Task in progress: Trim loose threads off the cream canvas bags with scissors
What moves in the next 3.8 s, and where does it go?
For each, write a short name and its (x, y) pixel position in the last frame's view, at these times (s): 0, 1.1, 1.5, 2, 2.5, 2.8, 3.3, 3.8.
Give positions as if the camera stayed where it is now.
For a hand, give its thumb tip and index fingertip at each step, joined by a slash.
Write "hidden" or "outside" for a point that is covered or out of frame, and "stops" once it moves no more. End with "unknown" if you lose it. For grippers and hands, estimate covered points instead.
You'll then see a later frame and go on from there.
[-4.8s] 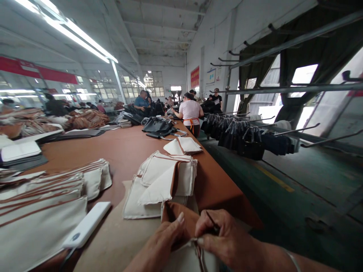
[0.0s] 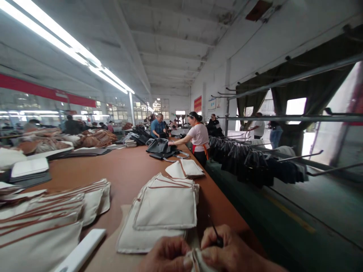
small dark scissors: (218, 238) (218, 246) (228, 239) (213, 263) (216, 244) (215, 244) (218, 245) hidden
cream canvas bag with brown trim: (197, 262) outside outside outside outside outside outside outside
left hand: (193, 261)/(189, 268) outside (202, 271)/outside outside (203, 269)/outside (205, 266)/outside (211, 264)/outside (202, 259)/outside
right hand: (200, 262)/(205, 261) (201, 250)/(210, 265) (218, 253)/(216, 252) outside (203, 269)/(211, 263) outside (209, 270)/(208, 270) outside

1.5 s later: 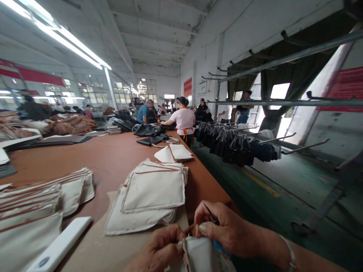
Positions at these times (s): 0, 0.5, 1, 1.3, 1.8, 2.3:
small dark scissors: (212, 217) (197, 238) (200, 222) (199, 222) (203, 222) hidden
cream canvas bag with brown trim: (200, 255) (197, 258) (204, 263) (200, 263) (198, 263) outside
left hand: (186, 249)/(182, 256) (192, 249)/(188, 259) (187, 245)/(180, 254) (190, 242)/(183, 251) (195, 241)/(183, 257) (185, 239)/(181, 269)
right hand: (202, 230)/(200, 229) (200, 246)/(200, 246) (186, 248)/(195, 239) (192, 251)/(194, 247) (193, 245)/(192, 244) outside/(191, 262)

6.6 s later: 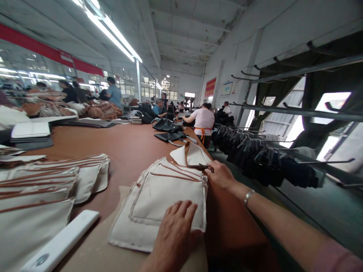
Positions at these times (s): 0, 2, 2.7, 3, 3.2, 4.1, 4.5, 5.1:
small dark scissors: (202, 167) outside outside outside outside outside outside outside
cream canvas bag with brown trim: (169, 199) (180, 198) stops
left hand: (194, 234)/(197, 209) outside outside outside unknown
right hand: (207, 170)/(206, 167) outside outside outside outside outside outside outside

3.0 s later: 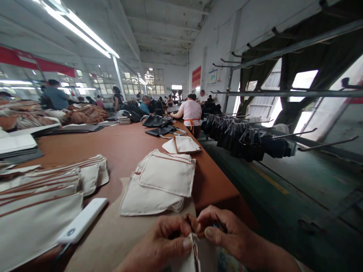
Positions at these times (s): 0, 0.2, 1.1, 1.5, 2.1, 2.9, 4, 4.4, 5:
small dark scissors: (220, 224) (215, 228) (214, 254) (220, 223) (212, 230) (209, 233) (208, 210) (205, 213) (205, 213)
cream canvas bag with brown trim: (194, 254) (196, 257) (197, 253) (200, 246) (204, 248) (200, 249) (205, 247) (204, 249) (205, 251)
left hand: (193, 243)/(191, 244) (196, 247)/(195, 248) (204, 236)/(196, 245) (201, 237)/(195, 246) (202, 240)/(196, 250) (199, 240)/(191, 249) (202, 233)/(194, 245) (199, 231)/(191, 241) (194, 238)/(196, 240)
right hand: (204, 235)/(200, 233) (200, 252)/(203, 248) (204, 246)/(201, 246) (212, 228)/(205, 231) (210, 234)/(212, 239) (205, 241)/(208, 246) (204, 230)/(203, 229) (204, 237)/(204, 236) (203, 235)/(203, 231)

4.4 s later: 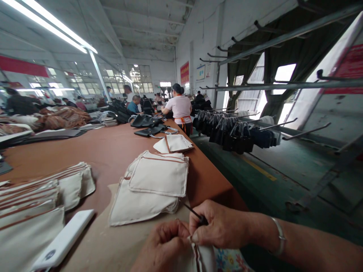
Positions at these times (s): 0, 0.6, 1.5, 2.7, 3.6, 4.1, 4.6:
small dark scissors: (198, 216) (198, 216) (210, 258) (190, 230) (200, 232) (206, 233) (207, 237)
cream canvas bag with brown trim: (199, 257) (199, 258) (195, 266) hidden hidden (200, 261) (188, 269)
left hand: (192, 238)/(184, 249) (187, 246)/(190, 246) (188, 228)/(194, 251) unknown
right hand: (198, 244)/(197, 242) (197, 241)/(197, 237) (204, 252)/(201, 256) (193, 250)/(202, 250) (185, 179)/(174, 199) (200, 243)/(201, 250) (207, 270)/(196, 263)

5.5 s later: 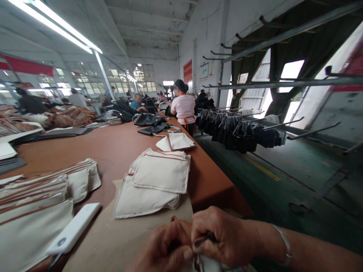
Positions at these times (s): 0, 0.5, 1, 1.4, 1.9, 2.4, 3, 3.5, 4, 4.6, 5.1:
small dark scissors: (205, 238) (212, 225) (220, 193) (195, 220) (202, 210) (195, 222) (202, 225) (206, 222) (208, 220) (205, 217) hidden
cream canvas bag with brown trim: (203, 264) (202, 259) (214, 244) (180, 257) (182, 256) (187, 256) (190, 257) (189, 264) (195, 260) (191, 259) (145, 239)
left hand: (193, 251)/(187, 256) (200, 238)/(194, 260) (187, 260)/(167, 261) (176, 245)/(161, 257) (176, 260)/(174, 257) (187, 244)/(183, 253) (189, 241)/(185, 258) (191, 240)/(180, 257) (192, 244)/(181, 261) (183, 232)/(181, 252) (131, 199)/(132, 216)
right hand: (197, 251)/(202, 250) (194, 248)/(207, 244) (215, 208)/(213, 203) (187, 254)/(193, 243) (195, 232)/(190, 228) (191, 244)/(191, 242) (196, 239)/(192, 245) (204, 264)/(189, 257) (195, 231)/(199, 239) (190, 248)/(198, 248) (192, 271)/(163, 222)

